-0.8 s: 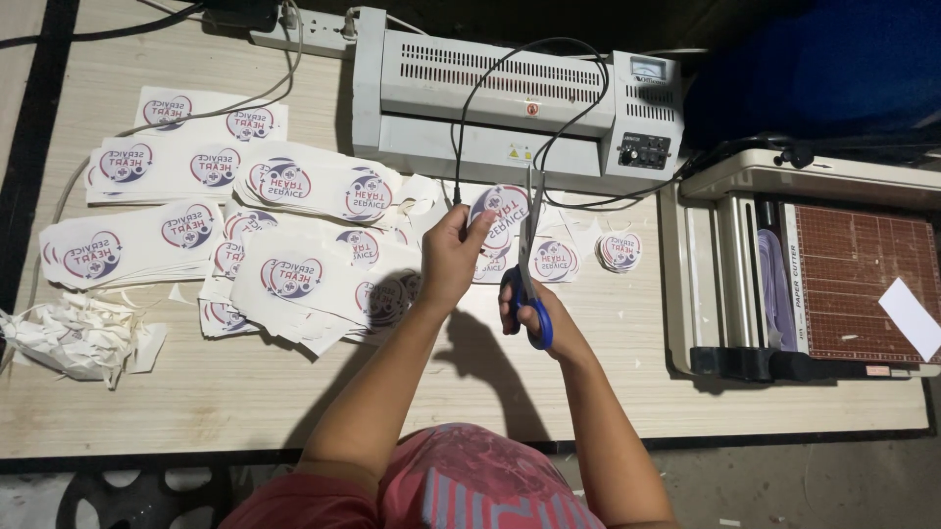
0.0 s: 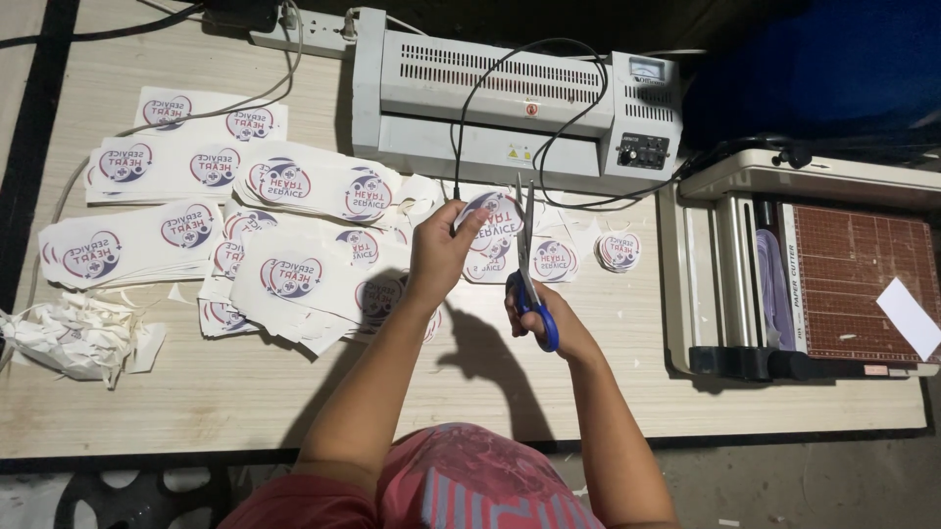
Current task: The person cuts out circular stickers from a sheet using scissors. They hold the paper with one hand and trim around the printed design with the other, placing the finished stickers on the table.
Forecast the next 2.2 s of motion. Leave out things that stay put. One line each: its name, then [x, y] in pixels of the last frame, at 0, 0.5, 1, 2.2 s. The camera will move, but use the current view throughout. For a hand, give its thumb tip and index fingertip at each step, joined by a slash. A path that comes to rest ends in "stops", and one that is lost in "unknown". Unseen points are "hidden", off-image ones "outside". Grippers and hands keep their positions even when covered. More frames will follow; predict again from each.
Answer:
blue-handled scissors: [528, 276] [529, 277] [530, 277] [549, 304]
round printed heart sticker: [493, 222] [484, 220] [481, 220] [519, 250]
left hand: [484, 212]/[484, 220] [478, 210]/[477, 203] [462, 206]/[467, 197] [526, 252]/[526, 243]
right hand: [527, 321]/[510, 305] [521, 324]/[521, 309] [521, 312]/[526, 311] [558, 353]/[521, 322]

